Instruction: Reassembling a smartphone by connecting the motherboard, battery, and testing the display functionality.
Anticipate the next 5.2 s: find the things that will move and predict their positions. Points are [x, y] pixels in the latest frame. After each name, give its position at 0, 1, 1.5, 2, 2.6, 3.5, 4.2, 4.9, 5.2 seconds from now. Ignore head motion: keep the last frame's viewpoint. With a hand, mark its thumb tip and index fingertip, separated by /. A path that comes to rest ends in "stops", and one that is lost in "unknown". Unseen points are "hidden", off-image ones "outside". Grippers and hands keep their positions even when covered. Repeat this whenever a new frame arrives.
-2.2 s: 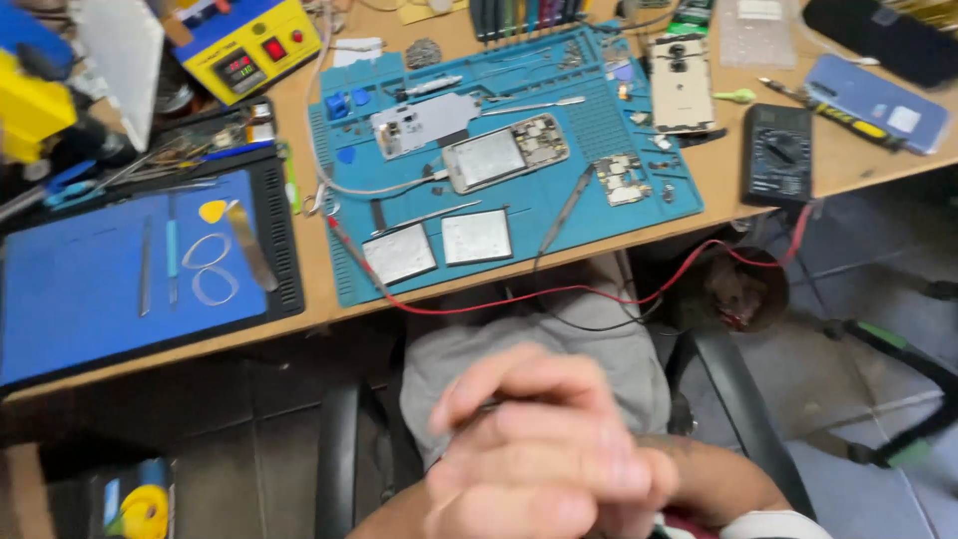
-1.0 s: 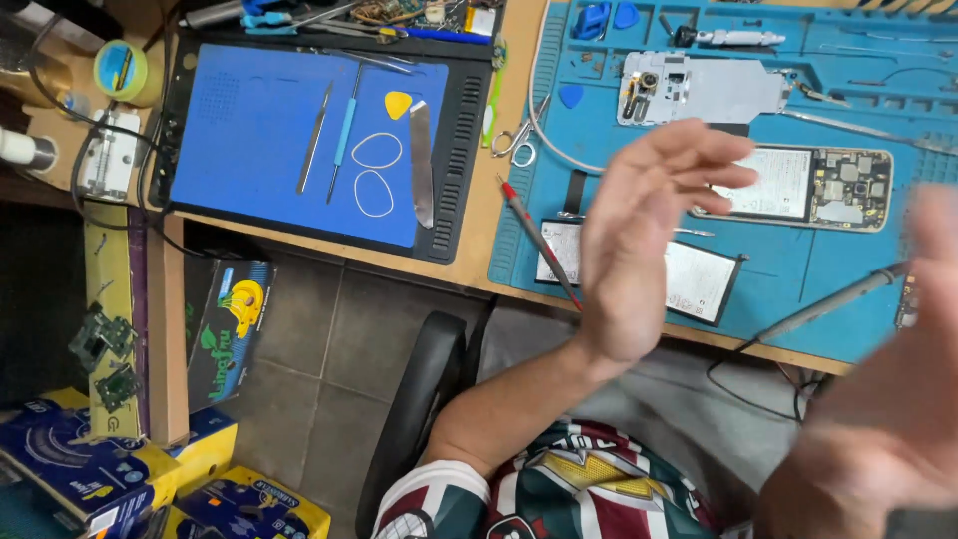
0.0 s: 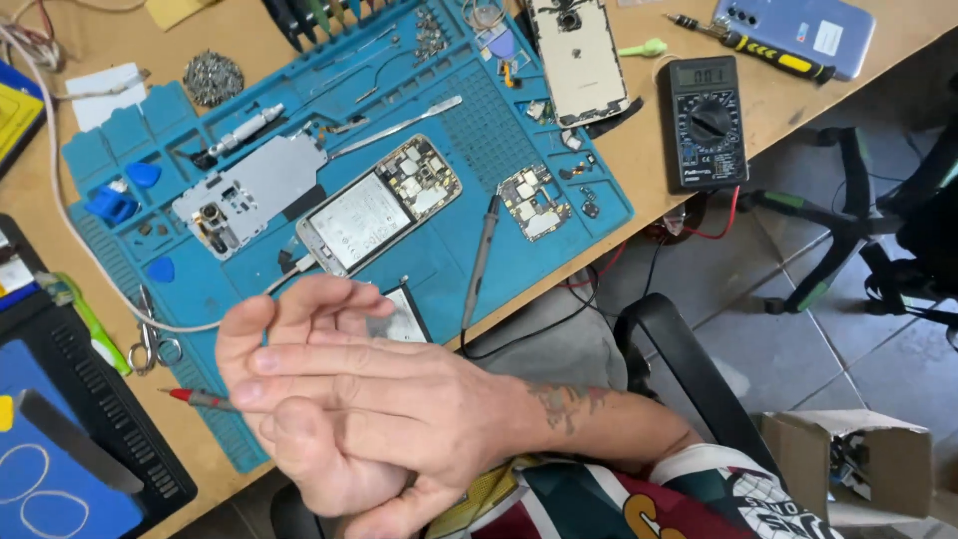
loose phone motherboard: [534, 202] [534, 202] [534, 202] [528, 204] [535, 217] [466, 304] [436, 284] [433, 264] [431, 267]
left hand: [276, 397]/[252, 311] [148, 413]/[153, 307] [409, 304]/[399, 292] [479, 276]/[486, 264] [483, 268]/[487, 263] [487, 344]/[442, 272] [455, 305]/[420, 264] [460, 294]/[426, 256] [462, 302]/[425, 259]
right hand: [347, 537]/[274, 403] [402, 498]/[299, 333] [497, 277]/[499, 215] [533, 261]/[533, 146] [535, 241]/[524, 165] [464, 268]/[442, 216] [438, 283]/[438, 283] [439, 278]/[441, 272] [438, 267]/[435, 264]

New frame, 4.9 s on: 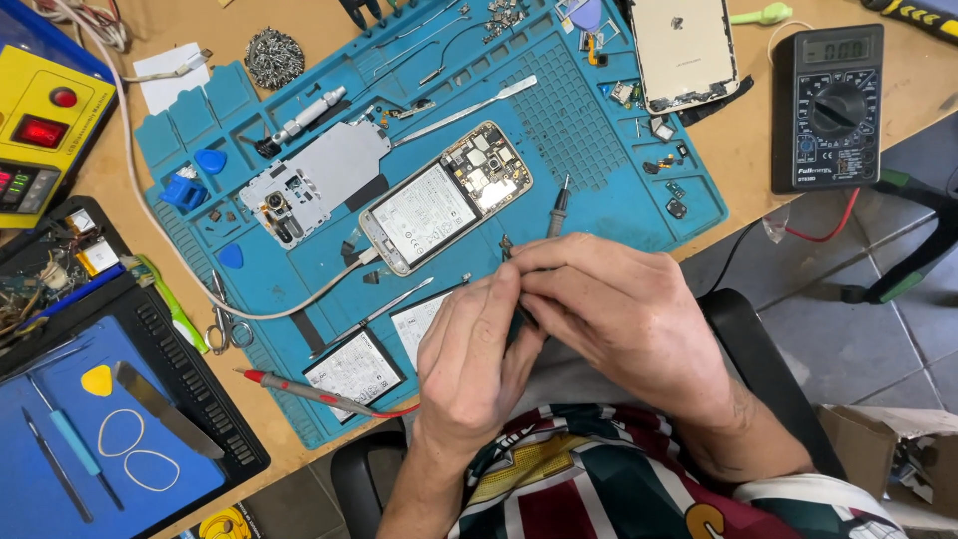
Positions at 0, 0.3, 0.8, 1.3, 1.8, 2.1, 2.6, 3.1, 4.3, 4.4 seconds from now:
loose phone motherboard: [515, 277] [511, 279] [516, 334] [523, 349] [530, 363] [533, 367] [521, 351] [517, 344] [508, 294] [515, 283]
left hand: [540, 307]/[509, 272] [543, 319]/[508, 274] [505, 382]/[485, 276] [498, 372]/[481, 302] [507, 385]/[495, 321] [522, 389]/[499, 336] [507, 374]/[491, 313] [493, 367]/[493, 312] [476, 319]/[471, 290] [480, 303]/[476, 282]
right hand: [521, 294]/[524, 287] [520, 280]/[517, 277] [532, 299]/[532, 290] [536, 318]/[526, 310] [540, 329]/[530, 316] [546, 338]/[532, 320] [536, 325]/[522, 305] [543, 320]/[535, 306] [526, 317]/[511, 249] [540, 305]/[531, 237]

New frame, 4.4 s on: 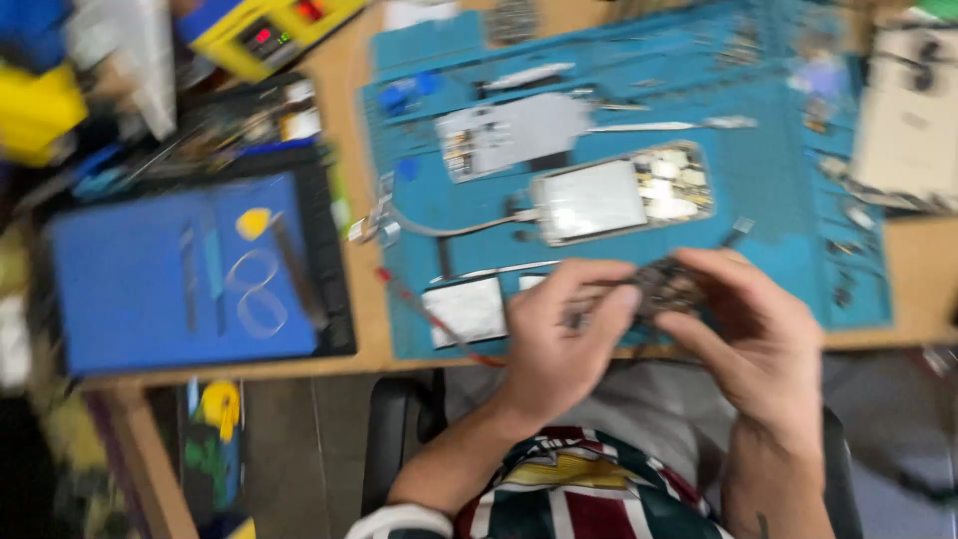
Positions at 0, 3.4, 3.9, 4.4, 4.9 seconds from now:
loose phone motherboard: [663, 289] hidden hidden hidden [242, 279]
light blue handled pry tool: [214, 273] [265, 256] [344, 263] [275, 231] [269, 241]
slim metal tweezers: [189, 281] [232, 251] [302, 253] [270, 285] [271, 301]
left hand: [628, 291]/[628, 273] [255, 300]/[224, 262] [314, 289]/[297, 272] [238, 279]/[248, 269] [267, 110]/[262, 50]

